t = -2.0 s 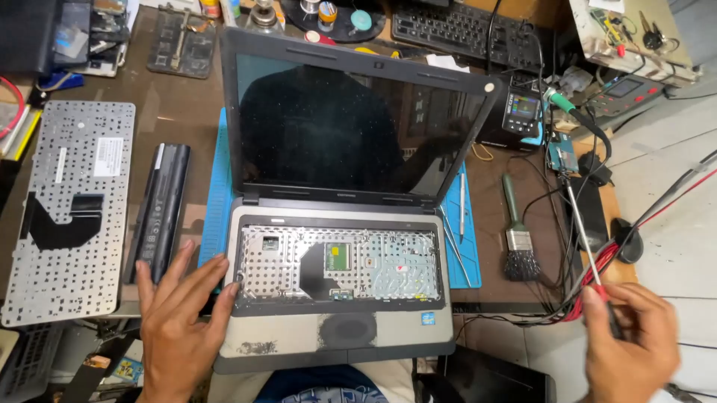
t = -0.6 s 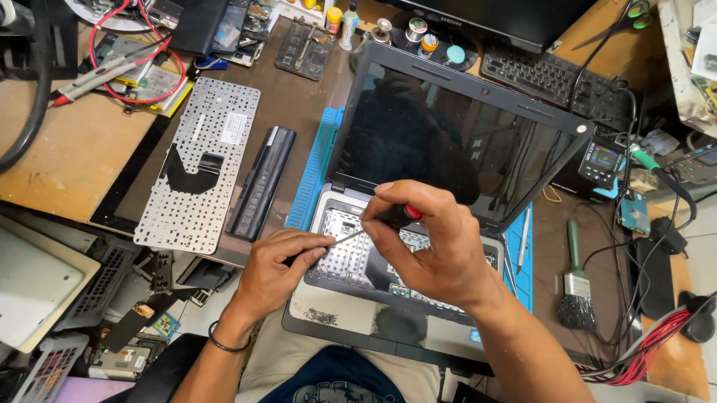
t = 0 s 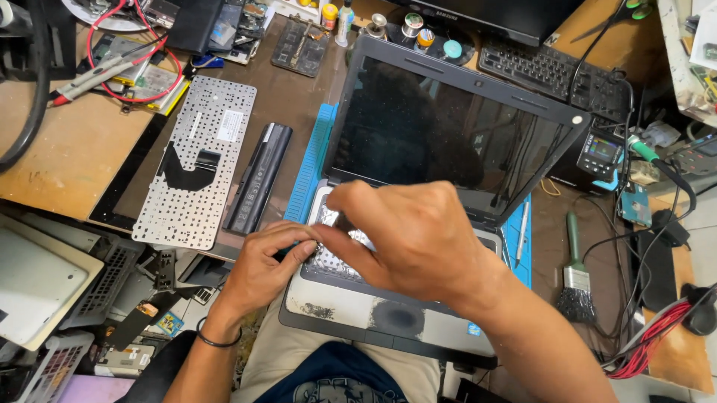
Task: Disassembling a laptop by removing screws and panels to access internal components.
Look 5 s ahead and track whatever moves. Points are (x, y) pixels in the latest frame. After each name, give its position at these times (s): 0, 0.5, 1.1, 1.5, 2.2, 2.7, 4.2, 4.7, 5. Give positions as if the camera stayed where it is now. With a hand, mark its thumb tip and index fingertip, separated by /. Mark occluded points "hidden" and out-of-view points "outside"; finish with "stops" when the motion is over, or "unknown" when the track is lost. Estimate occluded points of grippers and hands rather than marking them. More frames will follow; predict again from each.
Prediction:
red and black screwdriver: (343, 222) (342, 217) (341, 211) (339, 206) (340, 205) (389, 209) (638, 267) (629, 265) (632, 265)
left hand: (315, 246)/(321, 244) (297, 244)/(305, 251) (307, 244)/(299, 259) (323, 238)/(328, 231) (326, 233)/(328, 230) (322, 263)/(319, 229) (437, 271)/(452, 250) stops
right hand: (317, 228)/(342, 209) (284, 241)/(345, 219) (333, 223)/(302, 226) (331, 218)/(300, 181) (320, 222)/(320, 174) (395, 214)/(411, 170) (659, 269)/outside (646, 265)/outside (650, 267)/outside

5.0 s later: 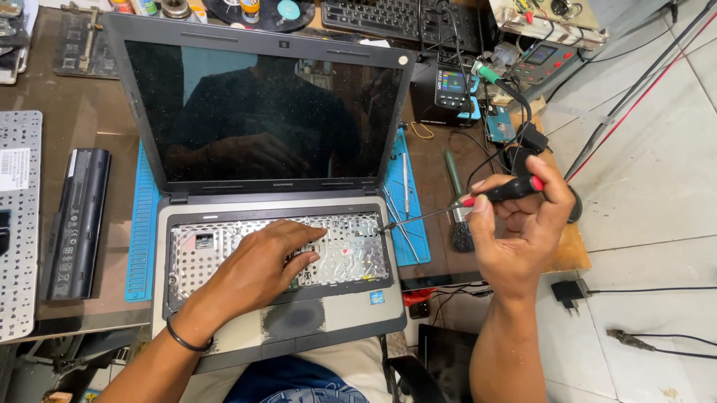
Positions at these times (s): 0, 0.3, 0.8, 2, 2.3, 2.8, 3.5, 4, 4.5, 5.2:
red and black screwdriver: (466, 201) (438, 193) (450, 161) (439, 177) (449, 183) (447, 184) (475, 191) (492, 189) (463, 176) (416, 180)
left hand: (315, 257)/(323, 232) (363, 252)/(372, 215) (405, 204)/(418, 200) (423, 209)/(430, 202) (426, 214)/(420, 208) (420, 217)/(413, 208) (367, 235)/(362, 223) (366, 207)/(370, 200) (367, 210)/(388, 196) (374, 219)/(382, 220)
right hand: (482, 197)/(528, 166) (439, 192)/(464, 153) (488, 151)/(452, 137) (473, 165)/(464, 125) (444, 177)/(459, 146) (443, 184)/(462, 152) (470, 176)/(502, 142) (508, 173)/(529, 150) (461, 165)/(478, 146) (399, 178)/(414, 153)

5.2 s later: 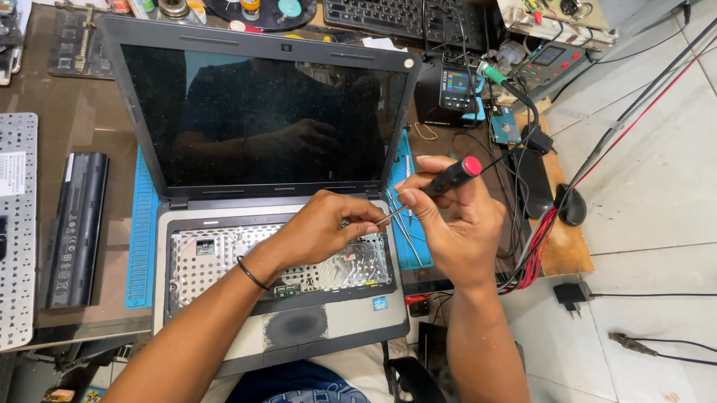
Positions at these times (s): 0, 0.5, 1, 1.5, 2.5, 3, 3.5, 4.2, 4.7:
red and black screwdriver: (426, 193) (427, 198) (427, 203) (430, 202) (415, 196) (420, 188) (427, 193) (418, 184) (451, 218)
left hand: (380, 228)/(388, 229) (382, 231)/(391, 235) (380, 232)/(387, 235) (375, 230)/(385, 233) (400, 243)/(372, 231) (400, 233)/(376, 224) (401, 235)/(388, 226) (389, 221)/(406, 208) (339, 249)/(329, 228)
right hand: (408, 191)/(424, 165) (409, 196)/(426, 171) (408, 202)/(438, 168) (422, 201)/(451, 149) (398, 203)/(422, 166) (397, 190)/(419, 147) (400, 184)/(438, 127) (414, 185)/(448, 130) (434, 210)/(463, 188)

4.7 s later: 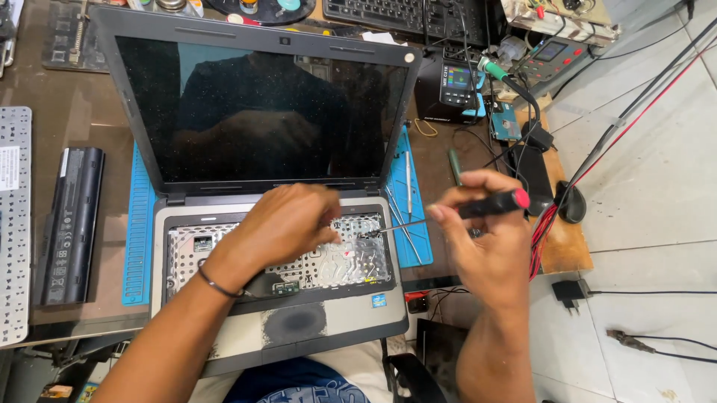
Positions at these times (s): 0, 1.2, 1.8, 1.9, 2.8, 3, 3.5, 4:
red and black screwdriver: (454, 214) (470, 220) (483, 217) (475, 215) (406, 242) (403, 244) (499, 234) (314, 269)
left hand: (340, 246)/(329, 225) (332, 243)/(331, 228) (340, 218)/(354, 206) (347, 225)/(364, 212) (248, 252)/(245, 244) (225, 274)/(220, 263) (203, 306)/(203, 295) (153, 301)/(158, 290)
right hand: (437, 206)/(466, 183) (449, 216)/(462, 202) (476, 209)/(490, 207) (464, 207)/(479, 204) (390, 242)/(401, 238) (386, 245)/(398, 240) (489, 235)/(483, 236) (309, 278)/(304, 269)

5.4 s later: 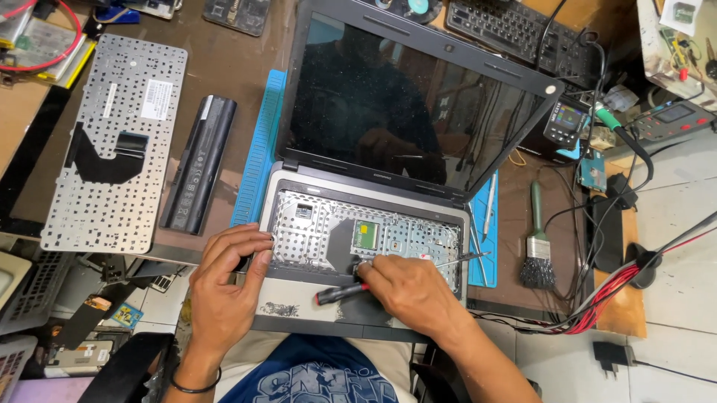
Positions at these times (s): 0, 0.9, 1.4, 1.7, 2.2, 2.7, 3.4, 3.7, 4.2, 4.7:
red and black screwdriver: (381, 283) (519, 184) (512, 180) (515, 195) stops
metal tweezers: (476, 242) (476, 242) (476, 242) (484, 239) (497, 234) (400, 280) (399, 282) (400, 277) (390, 283) (391, 279)
left hand: (267, 252)/(273, 244) (271, 250)/(275, 243) (270, 247)/(275, 239) (283, 252)/(287, 242) (349, 303)/(351, 283) (357, 294)/(360, 278) (362, 294)/(366, 274) (355, 292)/(355, 281) (352, 291)/(355, 273) (349, 293)/(363, 274)
right hand: (376, 271)/(367, 268) (515, 186)/(514, 192) (511, 180)/(520, 178) (480, 235)/(478, 227) (502, 252)/(503, 245) (416, 289)/(406, 277) (411, 285)/(401, 280) (419, 286)/(410, 276) (410, 298)/(397, 280) (402, 288)/(391, 280)

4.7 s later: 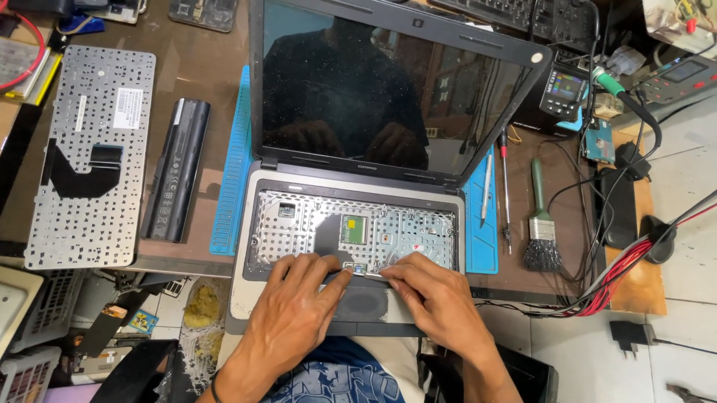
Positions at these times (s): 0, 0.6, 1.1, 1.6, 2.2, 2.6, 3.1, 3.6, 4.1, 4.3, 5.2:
green-handled paintbrush: (541, 216) (541, 216) (541, 216) (538, 213) (557, 204) (419, 166) (267, 156) (499, 179) (243, 154) (268, 186) (344, 360)
metal tweezers: (376, 273) (406, 274) (496, 193) (492, 231) stops
left hand: (338, 290)/(350, 269) (342, 291)/(349, 269) (301, 274)/(304, 251) (238, 254)/(249, 234) (243, 238)/(245, 215) (246, 240)/(252, 215) (246, 241)/(246, 220) (244, 245)/(242, 214) (222, 246)/(210, 199) (213, 245)/(190, 196) (235, 260)/(231, 228)
right hand: (392, 282)/(380, 274) (439, 284)/(418, 269) (492, 222)/(502, 218) (526, 229)/(564, 208) (523, 210)/(529, 189) (424, 185)/(423, 169) (257, 172)/(260, 147) (489, 192)/(488, 164) (224, 174)/(211, 150) (264, 197)/(253, 183) (334, 363)/(320, 373)

